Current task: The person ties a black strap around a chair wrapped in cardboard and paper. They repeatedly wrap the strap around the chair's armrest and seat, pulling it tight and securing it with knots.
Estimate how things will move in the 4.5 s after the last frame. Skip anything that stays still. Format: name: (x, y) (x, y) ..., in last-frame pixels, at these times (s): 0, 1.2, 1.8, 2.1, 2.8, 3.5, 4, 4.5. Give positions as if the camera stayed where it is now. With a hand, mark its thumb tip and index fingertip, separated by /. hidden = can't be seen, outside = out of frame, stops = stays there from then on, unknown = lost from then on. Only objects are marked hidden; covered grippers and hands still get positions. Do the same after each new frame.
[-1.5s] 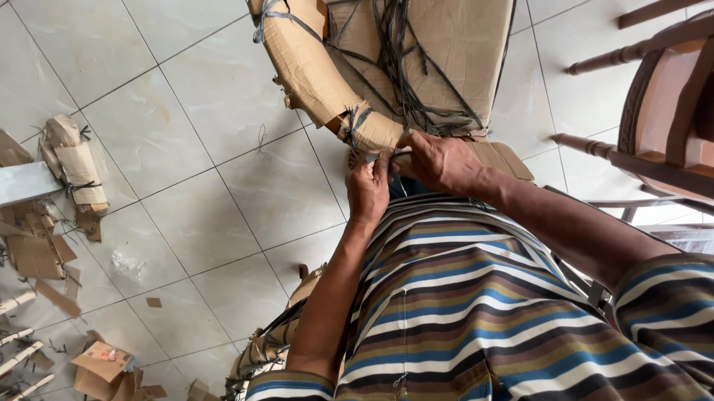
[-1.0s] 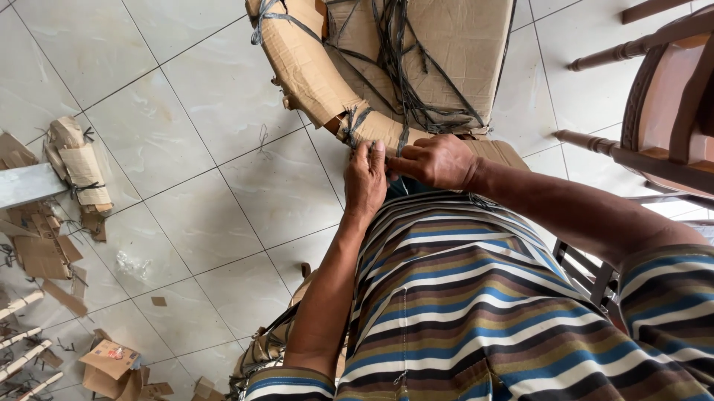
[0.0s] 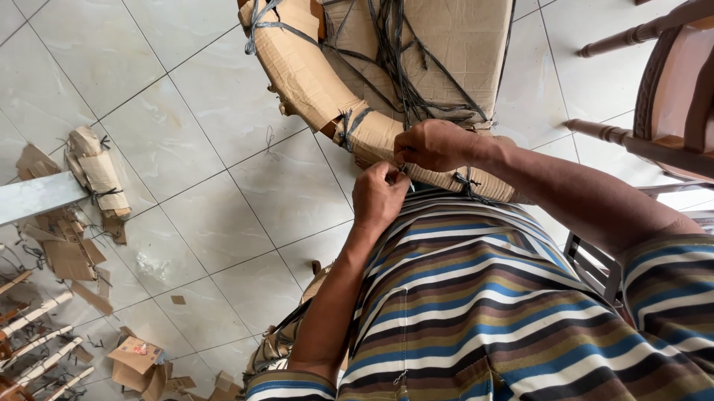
black plastic strap: (402, 168) (400, 139) (385, 136) (383, 136) (389, 143) (389, 146) (397, 150) (397, 142)
left hand: (402, 178)/(401, 181) (405, 150)/(403, 151) (378, 141)/(381, 137) (393, 161)/(379, 137) (384, 152)/(387, 148) (393, 158)/(390, 158) (383, 166)/(380, 169) (337, 73)/(329, 52)
right hand: (399, 157)/(399, 160) (413, 103)/(393, 117) (392, 150)/(395, 143) (391, 144)/(392, 138) (398, 147)/(393, 153) (394, 146)/(395, 147) (410, 136)/(412, 137) (472, 115)/(465, 115)

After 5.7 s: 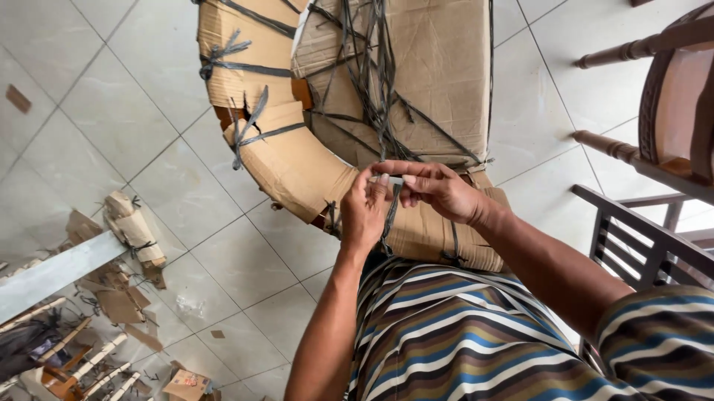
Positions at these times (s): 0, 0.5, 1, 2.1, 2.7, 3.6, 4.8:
black plastic strap: (392, 180) (362, 177) (358, 138) (306, 145) (290, 185) (252, 186) (250, 183)
left hand: (384, 178)/(384, 170) (344, 181)/(347, 185) (253, 186)/(261, 184) (265, 207)/(270, 218) (297, 194)/(282, 175) (254, 191)/(259, 195) (254, 179)/(262, 192)
right hand: (405, 177)/(381, 160) (383, 187)/(369, 184) (358, 122)/(358, 123) (342, 124)/(351, 131) (301, 185)/(308, 188) (261, 186)/(260, 186) (254, 188)/(240, 169)

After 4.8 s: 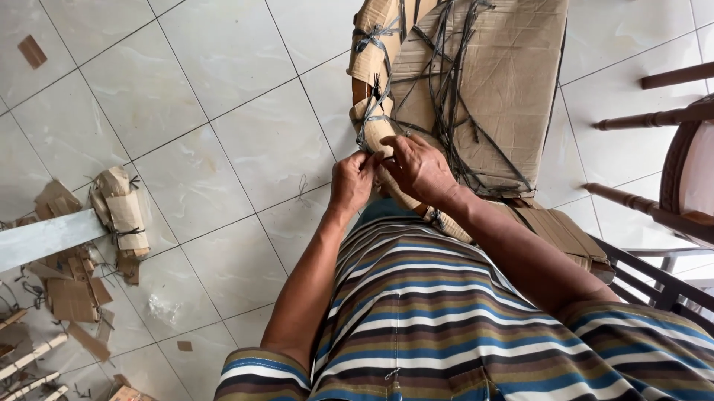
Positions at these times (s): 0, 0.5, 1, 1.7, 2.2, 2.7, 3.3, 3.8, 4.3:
black plastic strap: (377, 157) (375, 156) (380, 168) (391, 164) (397, 155) (383, 155) (380, 148) (379, 151) (381, 163)
left hand: (379, 155)/(379, 170) (362, 141)/(369, 147) (385, 172)/(374, 172) (371, 182)/(373, 187) (398, 165)/(398, 158) (395, 156)/(390, 158) (384, 169)/(377, 146) (380, 168)/(381, 150) (385, 172)/(377, 168)
right hand: (382, 163)/(379, 140) (378, 169)/(384, 170) (377, 167)/(377, 168) (424, 151)/(424, 157) (402, 164)/(403, 164) (393, 151)/(389, 151) (389, 157)/(389, 150) (385, 162)/(385, 165) (387, 164)/(384, 163)

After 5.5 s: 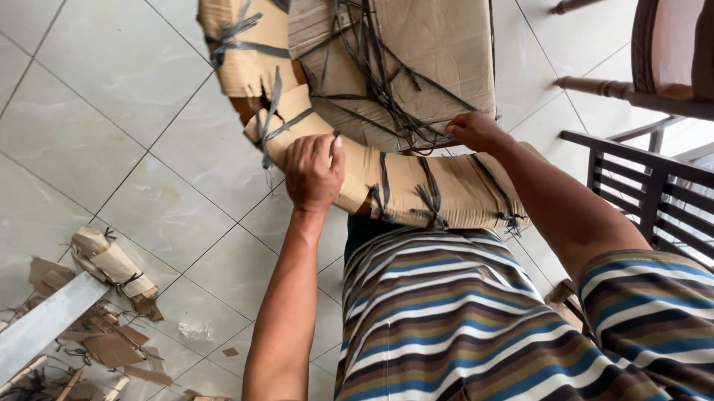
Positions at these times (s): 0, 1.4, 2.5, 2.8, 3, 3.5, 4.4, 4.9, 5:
black plastic strap: hidden (412, 137) (458, 106) (478, 110) (460, 148) (372, 145) (376, 149) (350, 192) (348, 196)
left hand: (335, 137)/(333, 140) (409, 141)/(401, 154) (387, 189)/(384, 205) (385, 236)/(388, 239) (332, 205)/(337, 213) (349, 167)/(349, 164) (332, 229)/(338, 214) (360, 195)/(358, 192) (357, 195)/(357, 194)
right hand: (446, 128)/(445, 126) (413, 147)/(409, 137) (546, 27)/(540, 31) outside (469, 29)/(440, 27) (370, 139)/(368, 144) (408, 130)/(416, 137) (353, 197)/(359, 196) (344, 196)/(342, 192)

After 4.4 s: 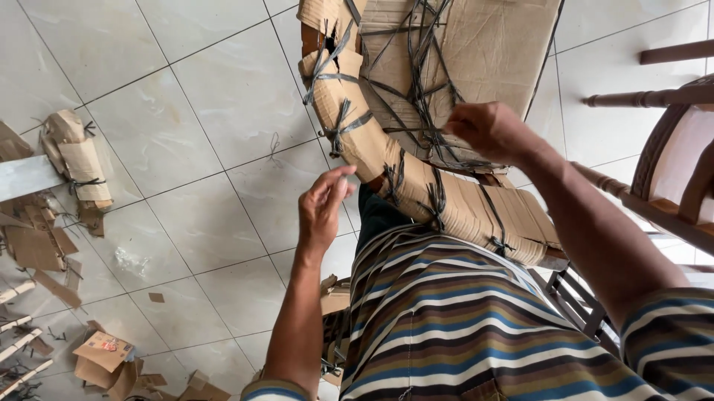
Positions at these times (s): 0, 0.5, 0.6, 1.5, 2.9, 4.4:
black plastic strap: (411, 130) (373, 157) (372, 158) (370, 161) (362, 157) (352, 171)
left hand: (342, 183)/(353, 173) (381, 163)/(380, 161) (379, 160)/(378, 161) (357, 152)/(355, 159) (347, 148)/(354, 163) (340, 149)/(343, 153)
right hand: (448, 123)/(451, 134) (375, 162)/(379, 164) (370, 153)/(368, 151) (381, 153)/(375, 154) (373, 148)/(377, 148) (361, 168)/(366, 169)

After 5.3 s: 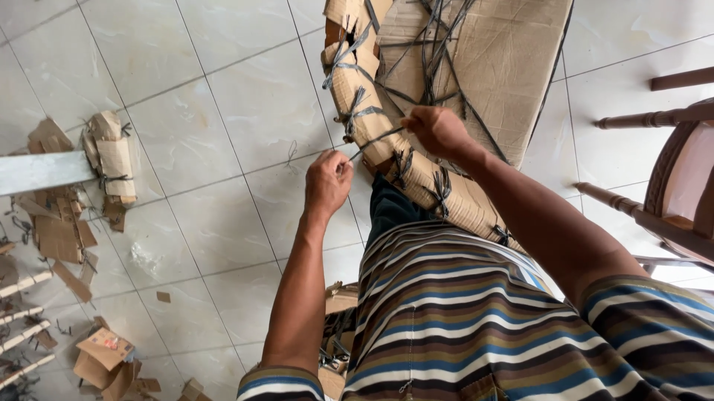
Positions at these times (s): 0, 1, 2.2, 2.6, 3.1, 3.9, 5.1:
black plastic strap: (374, 140) (370, 134) (367, 137) (369, 138) (373, 138) (386, 132) (386, 132)
black plastic strap: hidden hidden hidden hidden hidden (449, 137) (527, 81)
left hand: (348, 166)/(347, 168) (371, 132)/(370, 138) (361, 141)/(363, 131) (369, 144)/(363, 139) (360, 149)/(358, 152) (384, 81)/(386, 80) (489, 149)/(504, 117)
right hand: (404, 124)/(412, 135) (377, 128)/(375, 128) (374, 138)/(373, 140) (374, 136)/(370, 139) (379, 126)/(372, 121) (451, 134)/(448, 132) (539, 71)/(533, 47)

